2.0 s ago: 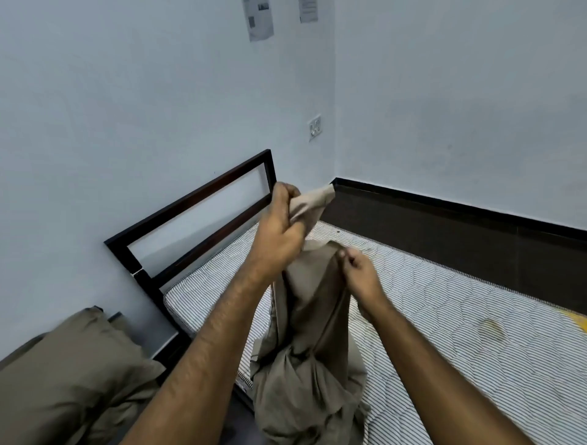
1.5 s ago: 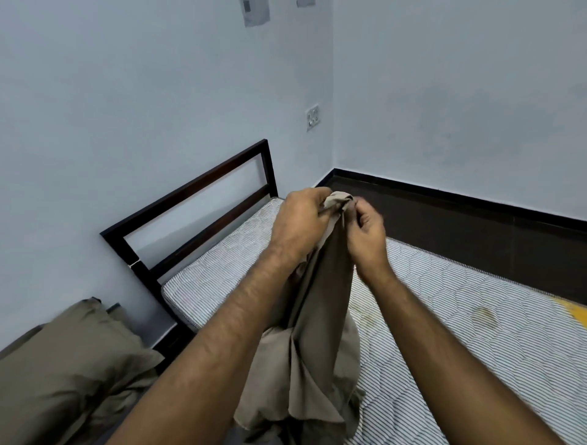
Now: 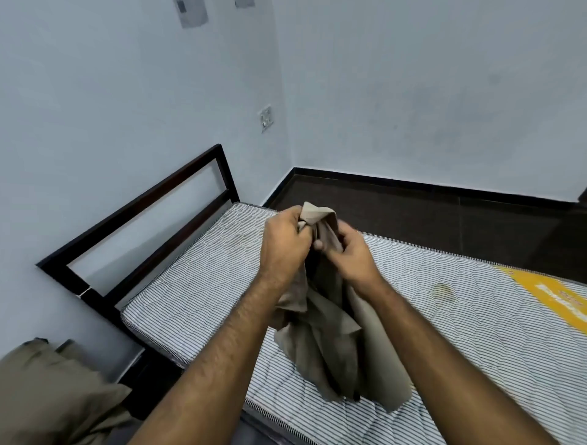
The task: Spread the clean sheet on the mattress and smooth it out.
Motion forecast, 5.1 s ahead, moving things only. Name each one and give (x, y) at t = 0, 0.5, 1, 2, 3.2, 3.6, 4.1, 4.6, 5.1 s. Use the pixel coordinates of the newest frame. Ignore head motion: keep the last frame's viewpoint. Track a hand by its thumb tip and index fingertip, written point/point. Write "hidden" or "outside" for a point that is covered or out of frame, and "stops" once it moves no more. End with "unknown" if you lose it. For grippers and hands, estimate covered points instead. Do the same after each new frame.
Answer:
khaki bed sheet: (335, 321) (324, 297) (327, 296) (301, 305) (301, 320) (308, 340) (328, 361) (310, 367) (300, 358)
left hand: (303, 228)/(311, 224) (260, 193)/(269, 199) (254, 171)/(263, 190) (259, 165)/(260, 198) (206, 187)/(210, 215) (219, 226)/(235, 239) (300, 318)/(304, 329) (301, 355)/(273, 382) (296, 350)/(292, 356)
right hand: (315, 240)/(317, 233) (355, 211)/(347, 211) (303, 185)/(304, 204) (300, 242)/(298, 250) (355, 270)/(366, 256) (345, 262)/(353, 268) (347, 330)/(352, 326) (317, 350)/(329, 319) (308, 355)/(306, 345)

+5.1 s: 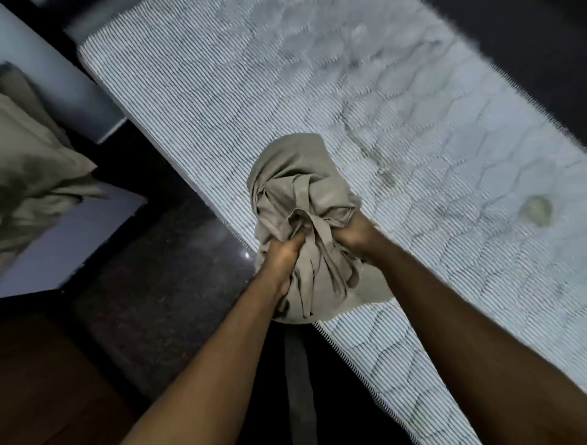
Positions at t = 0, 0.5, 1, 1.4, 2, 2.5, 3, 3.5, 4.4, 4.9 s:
khaki bed sheet: (312, 229) (274, 191) (169, 49) outside (289, 68) (448, 173) outside outside outside outside
left hand: (311, 222)/(302, 221) (274, 189)/(259, 173) outside outside (315, 205)/(308, 191) (579, 232)/(560, 177) outside outside outside outside
right hand: (324, 230)/(326, 213) (296, 195)/(306, 175) outside outside (527, 103)/(518, 100) outside outside unknown

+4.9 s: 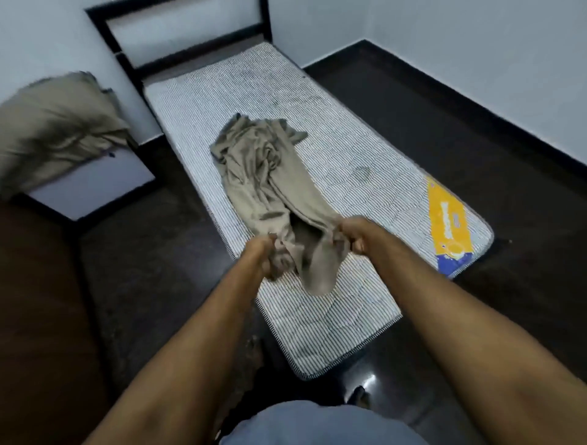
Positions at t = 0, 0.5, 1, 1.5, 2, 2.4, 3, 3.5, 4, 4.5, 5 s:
khaki bed sheet: (275, 193) (311, 241) (308, 233) (315, 132) (322, 217) (320, 218) (408, 136) (410, 185) (408, 196) (407, 202) (400, 204)
left hand: (278, 233)/(278, 242) (296, 261)/(292, 271) (294, 258)/(289, 257) (255, 29)/(274, 20) (291, 222)/(295, 230) (287, 201)/(299, 209) (388, 50)/(402, 44) (487, 192)/(486, 191) (459, 221)/(467, 229) (480, 261)/(478, 246) (442, 268)/(442, 262)
right hand: (330, 231)/(325, 231) (362, 248)/(361, 248) (366, 228)/(359, 230) (309, 12)/outside (380, 197)/(381, 191) (368, 162)/(357, 161) (528, 41)/(526, 16) (544, 194)/(504, 201) (509, 232)/(504, 224) (499, 232)/(499, 225) (469, 234)/(478, 242)

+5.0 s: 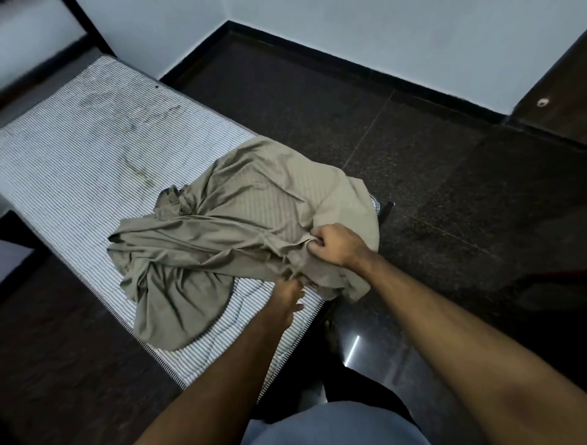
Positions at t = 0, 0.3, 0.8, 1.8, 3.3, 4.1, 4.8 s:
khaki bed sheet: (238, 234) (211, 263) (138, 330) (172, 274) (157, 338) (121, 326) (157, 256)
left hand: (304, 282)/(304, 275) (282, 273)/(274, 258) (169, 346)/(161, 328) (152, 318)/(155, 315) outside (49, 399)/(61, 389) (62, 257)/(72, 256)
right hand: (312, 244)/(322, 249) (263, 288)/(281, 295) (211, 298)/(195, 338) (140, 377)/(144, 384) outside (74, 412)/(86, 405) (92, 268)/(109, 262)

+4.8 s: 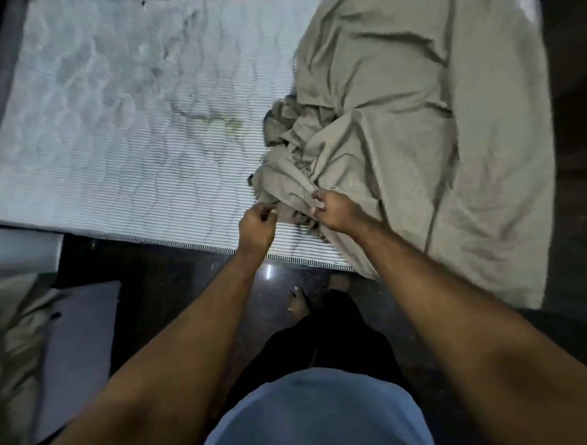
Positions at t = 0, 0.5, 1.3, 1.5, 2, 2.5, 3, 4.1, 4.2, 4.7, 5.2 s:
khaki bed sheet: (417, 138) (380, 153) (414, 159) (416, 141) (384, 134) (338, 133) (293, 87) (332, 151) (332, 151) (332, 151) (351, 158)
left hand: (279, 214)/(278, 212) (274, 220)/(272, 222) (307, 176)/(316, 171) (277, 155)/(284, 152) (91, 32)/(127, 42) outside outside (190, 118)/(196, 112) (238, 152)/(242, 144) (383, 332)/(374, 309) (391, 338)/(387, 321)
right hand: (312, 211)/(316, 199) (293, 191)/(296, 188) (329, 200)/(341, 159) (313, 172)/(311, 138) (134, 121)/(171, 76) outside outside (197, 152)/(204, 136) (256, 185)/(260, 164) (412, 318)/(410, 295) (397, 333)/(398, 316)

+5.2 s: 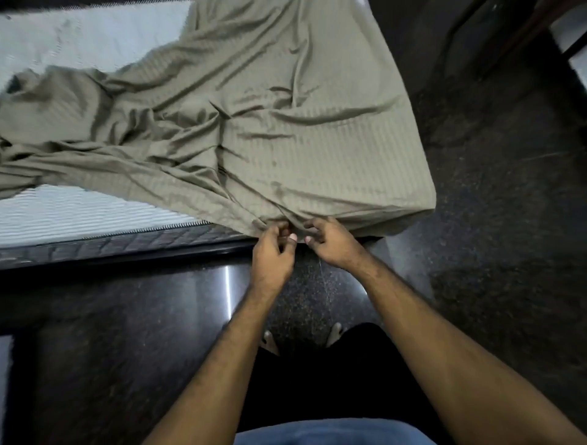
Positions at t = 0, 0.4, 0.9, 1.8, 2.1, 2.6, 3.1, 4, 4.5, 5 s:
khaki bed sheet: (248, 124) (275, 147) (287, 136) (303, 148) (298, 147) (288, 150) (288, 156) (291, 138) stops
left hand: (294, 237)/(290, 226) (297, 251)/(301, 235) (290, 238)/(288, 232) (295, 240)/(293, 240) (285, 244)/(273, 235) (282, 244)/(272, 243) (327, 246)/(324, 231) (354, 243)/(345, 230) (346, 241)/(340, 227) (339, 235)/(335, 225)
right hand: (306, 241)/(306, 228) (314, 250)/(310, 235) (310, 242)/(313, 236) (319, 249)/(316, 250) (300, 253)/(299, 255) (299, 252)/(298, 249) (347, 236)/(347, 232) (378, 230)/(380, 224) (365, 231)/(364, 222) (362, 230)/(365, 225)

